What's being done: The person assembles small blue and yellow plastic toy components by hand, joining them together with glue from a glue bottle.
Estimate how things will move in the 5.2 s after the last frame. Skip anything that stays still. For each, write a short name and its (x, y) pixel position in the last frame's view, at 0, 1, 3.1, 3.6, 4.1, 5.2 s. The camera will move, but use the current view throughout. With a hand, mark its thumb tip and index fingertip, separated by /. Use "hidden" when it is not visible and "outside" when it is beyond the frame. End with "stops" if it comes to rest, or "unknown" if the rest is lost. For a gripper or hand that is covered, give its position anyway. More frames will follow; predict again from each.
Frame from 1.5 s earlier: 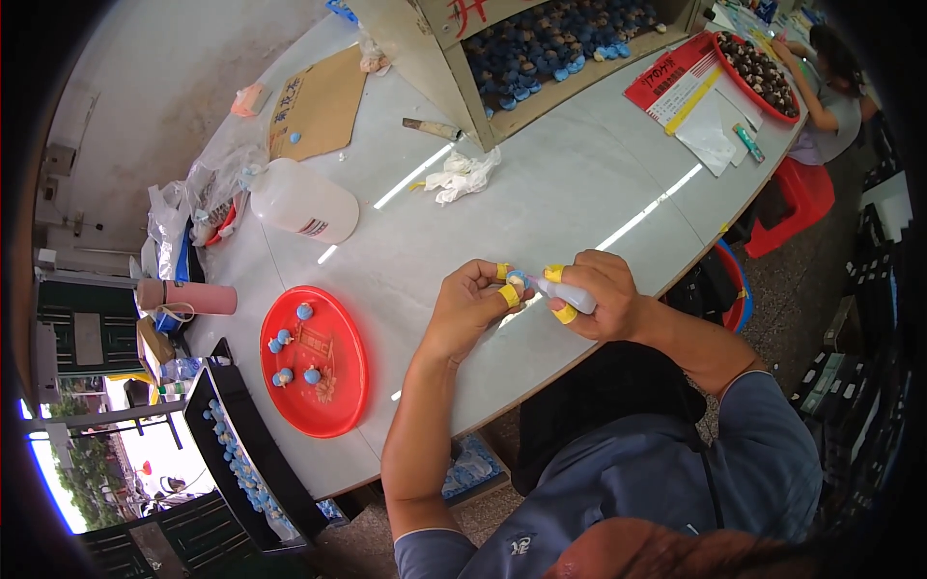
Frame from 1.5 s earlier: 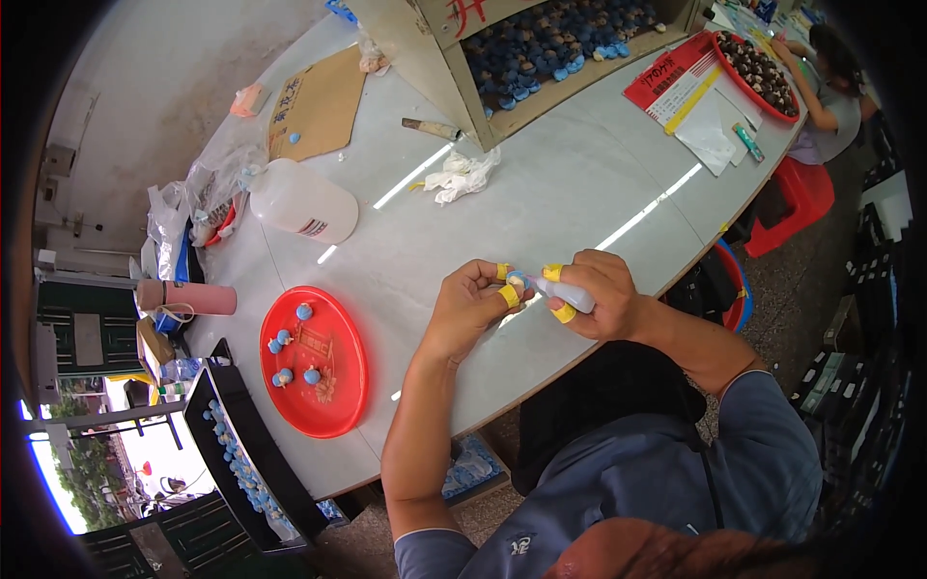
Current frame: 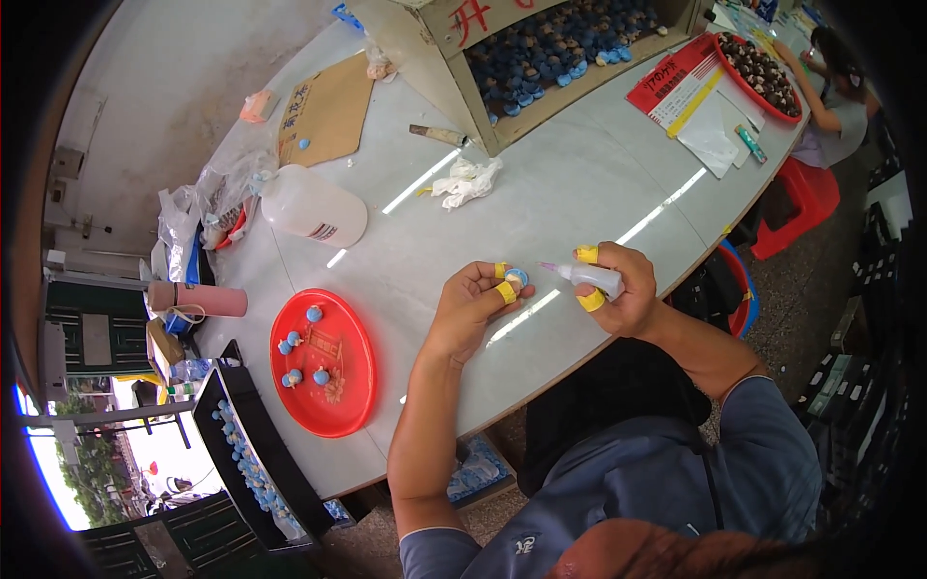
small glue bottle: (591, 278) (717, 165) (693, 165) stops
small blue toy figure: (516, 278) (501, 267) (488, 244) (494, 243) (500, 247) (501, 246)
left hand: (516, 285)/(512, 271) (504, 271)/(496, 258) (482, 244)/(480, 239) (482, 247)/(485, 236) (493, 252)/(493, 239) (489, 243)/(502, 246)
right hand: (577, 290)/(585, 262) (702, 166)/(732, 156) (509, 243)/(492, 227) (507, 239)/(494, 223) (510, 246)/(495, 231) (503, 239)/(508, 243)

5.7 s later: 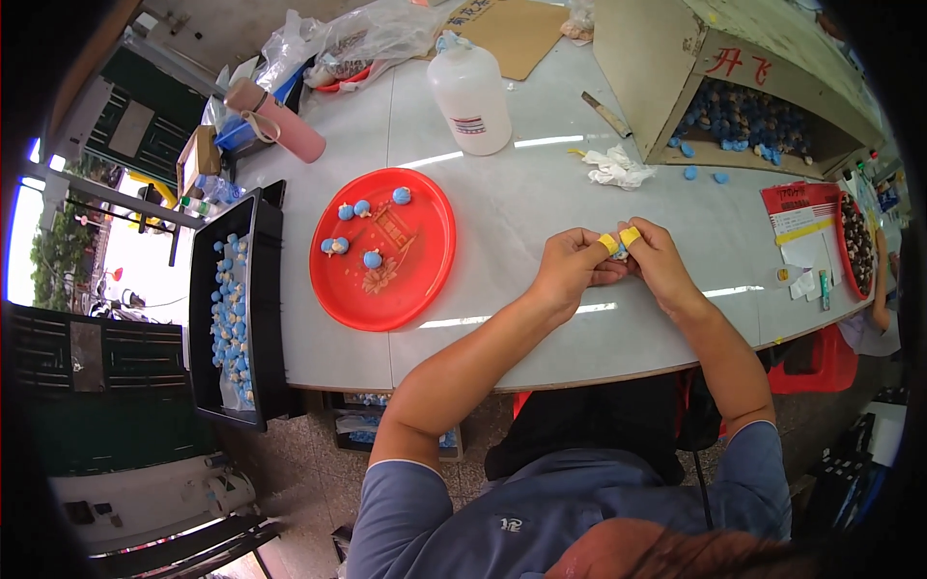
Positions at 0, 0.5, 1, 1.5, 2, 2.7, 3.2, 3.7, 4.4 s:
small blue toy figure: (618, 252) (620, 252) (610, 225) (606, 238) (605, 241) (602, 234) (601, 244) (600, 244) (602, 234)
blue plastic toy cap: (620, 248) (613, 235) (605, 222) (604, 236) (604, 239) (601, 232) (600, 243) (599, 242) (600, 232)
left hand: (610, 235)/(610, 245) (616, 236)/(614, 245) (594, 217)/(592, 217) (595, 240)/(596, 233) (597, 247)/(592, 236) (596, 238)/(592, 230) (591, 245)/(589, 237) (595, 246)/(590, 237) (595, 229)/(592, 226)
right hand: (620, 225)/(624, 247) (621, 226)/(629, 248) (621, 229)/(614, 221) (615, 242)/(612, 236) (613, 245)/(612, 239) (615, 237)/(608, 227) (612, 242)/(613, 240) (614, 245)/(612, 241) (613, 234)/(604, 228)

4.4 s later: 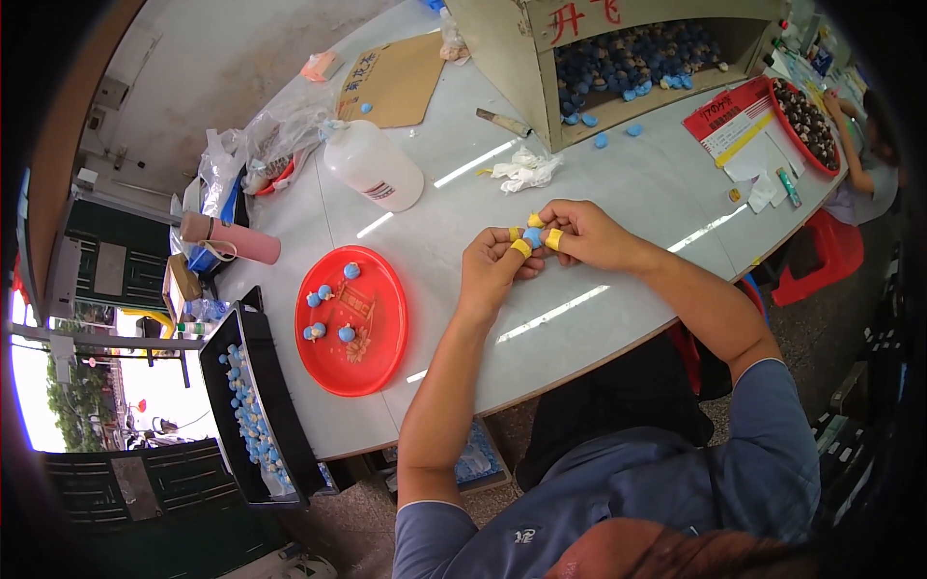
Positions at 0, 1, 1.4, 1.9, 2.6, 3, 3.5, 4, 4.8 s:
small glue bottle: (734, 195) (734, 195) (734, 195) (734, 195) (734, 195) (734, 190) (599, 236) (615, 266) (610, 285)
small blue toy figure: (532, 239) hidden hidden (309, 333) stops
small blue toy figure: hidden hidden hidden (565, 178) (533, 246) (553, 257) (549, 259) (561, 276) (568, 287)
left hand: (526, 236)/(525, 234) (340, 315)/(319, 305) (350, 297)/(315, 288) (527, 249)/(510, 219) (536, 241)/(540, 236) (553, 253)/(555, 247) (545, 257)/(554, 243) (566, 282)/(566, 263) (572, 296)/(572, 276)
right hand: (545, 234)/(536, 230) (607, 130)/(606, 111) (603, 101)/(598, 88) (572, 169)/(567, 164) (697, 227)/(713, 207) (724, 189)/(744, 179) (594, 250)/(597, 227) (607, 276)/(604, 248) (597, 288)/(600, 272)

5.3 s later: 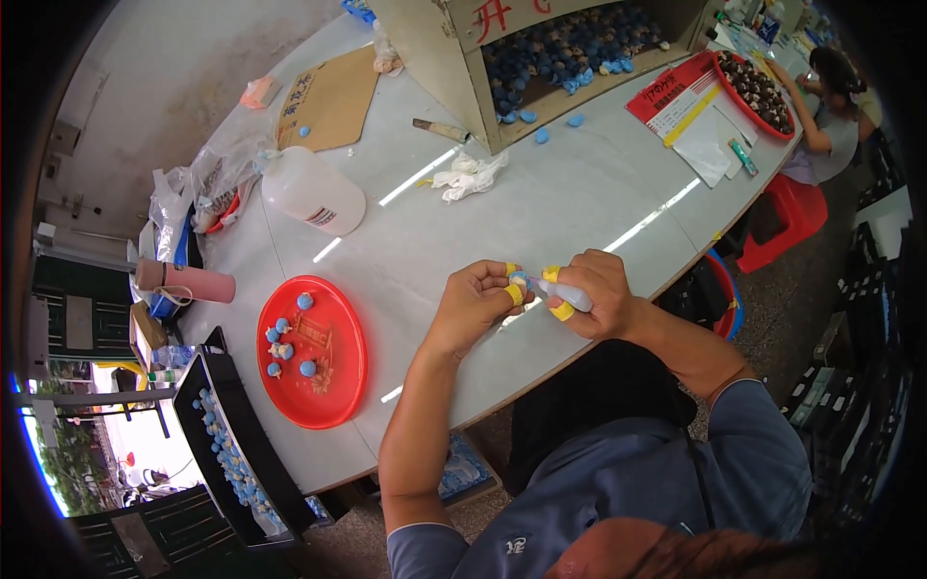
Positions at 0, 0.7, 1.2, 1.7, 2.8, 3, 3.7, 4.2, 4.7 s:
small glue bottle: (566, 294) (563, 293) (566, 295) (581, 284) (740, 180) stops
small blue toy figure: (519, 282) (520, 282) (519, 281) (521, 283) (497, 267) (499, 265) (491, 253) (483, 252) (486, 242)
blue plastic toy cap: (542, 136) (542, 136) (542, 136) (542, 136) (542, 136) (542, 136) (525, 193) (485, 246) (490, 231)
left hand: (522, 286)/(519, 271) (525, 290)/(522, 273) (523, 289)/(520, 272) (522, 289)/(523, 273) (502, 270)/(496, 261) (502, 266)/(496, 257) (497, 253)/(488, 246) (487, 247)/(483, 243) (477, 249)/(482, 237)
right hand: (554, 296)/(559, 279) (548, 297)/(556, 279) (553, 298)/(561, 280) (567, 290)/(573, 271) (731, 182)/(746, 174) (743, 182)/(764, 179) (537, 182)/(530, 174) (496, 242)/(485, 236) (499, 229)/(487, 220)

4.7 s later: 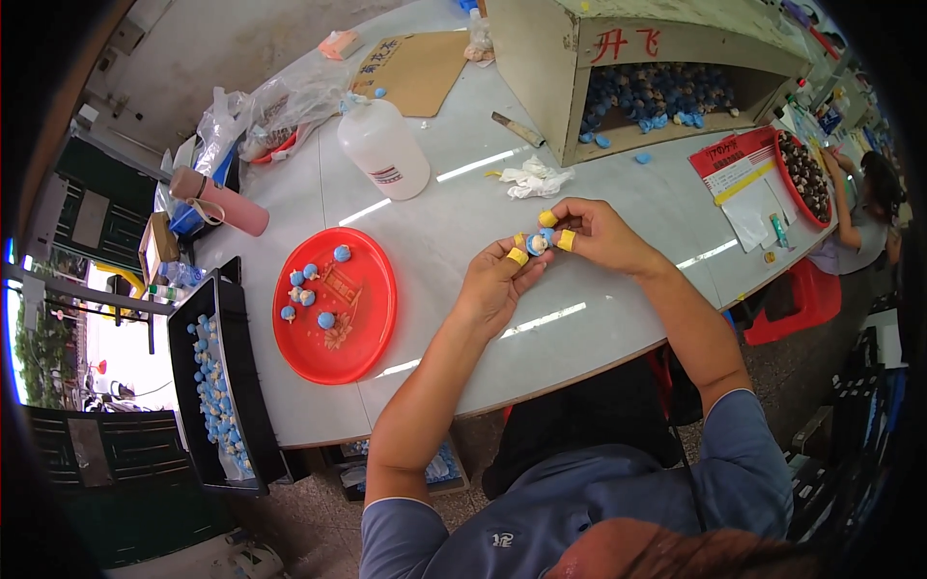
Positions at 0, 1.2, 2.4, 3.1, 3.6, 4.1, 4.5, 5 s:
small blue toy figure: (536, 245) (543, 246) (536, 254) (531, 258) (531, 260) (511, 230) (524, 237) (527, 245)
blue plastic toy cap: (546, 234) (544, 244) (538, 246) hidden hidden (514, 226) (528, 234) (530, 242)
left hand: (526, 248)/(533, 239) (536, 248)/(539, 239) (528, 240)/(544, 249) (521, 245)/(527, 255) (523, 245)/(529, 256) (506, 225)/(505, 226) (517, 235)/(518, 231) (523, 247)/(521, 241)
right hand: (553, 236)/(544, 224) (555, 246)/(547, 232) (534, 246)/(549, 252) (534, 237)/(532, 252) (538, 242)/(535, 257) (532, 231)/(531, 234) (537, 236)/(533, 230) (539, 244)/(536, 240)

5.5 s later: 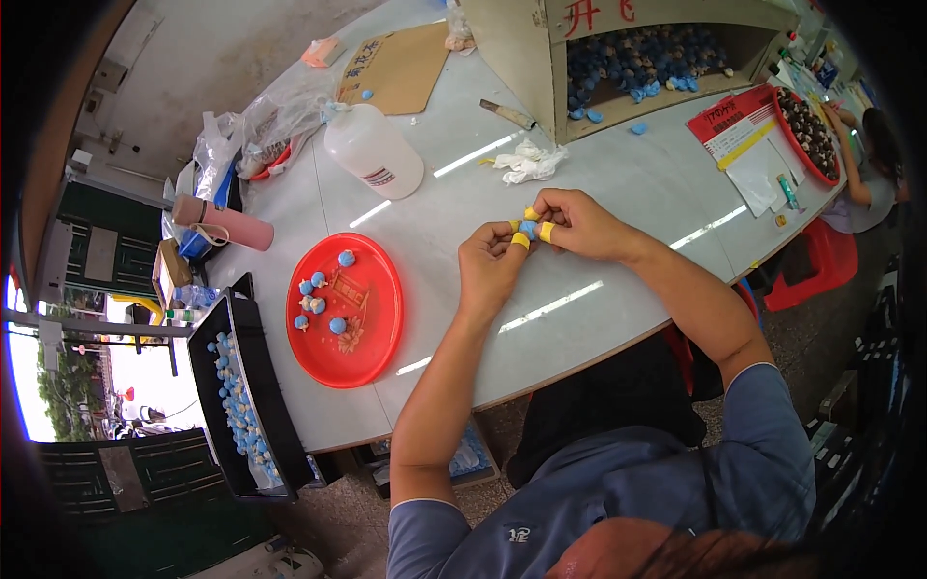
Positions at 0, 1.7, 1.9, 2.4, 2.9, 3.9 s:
small blue toy figure: (527, 230) (526, 230) (526, 227) (527, 229) (525, 224) (329, 272)
blue plastic toy cap: (529, 227) (526, 228) (525, 224) (527, 227) (525, 221) (327, 269)
left hand: (525, 233)/(521, 227) (515, 222)/(520, 224) (519, 226)/(520, 220) (522, 231)/(521, 221) (524, 227)/(521, 219) (381, 222)/(394, 206)
right hand: (540, 229)/(534, 223) (537, 223)/(536, 225) (538, 221)/(530, 216) (538, 224)/(531, 219) (538, 222)/(531, 217) (615, 117)/(614, 101)

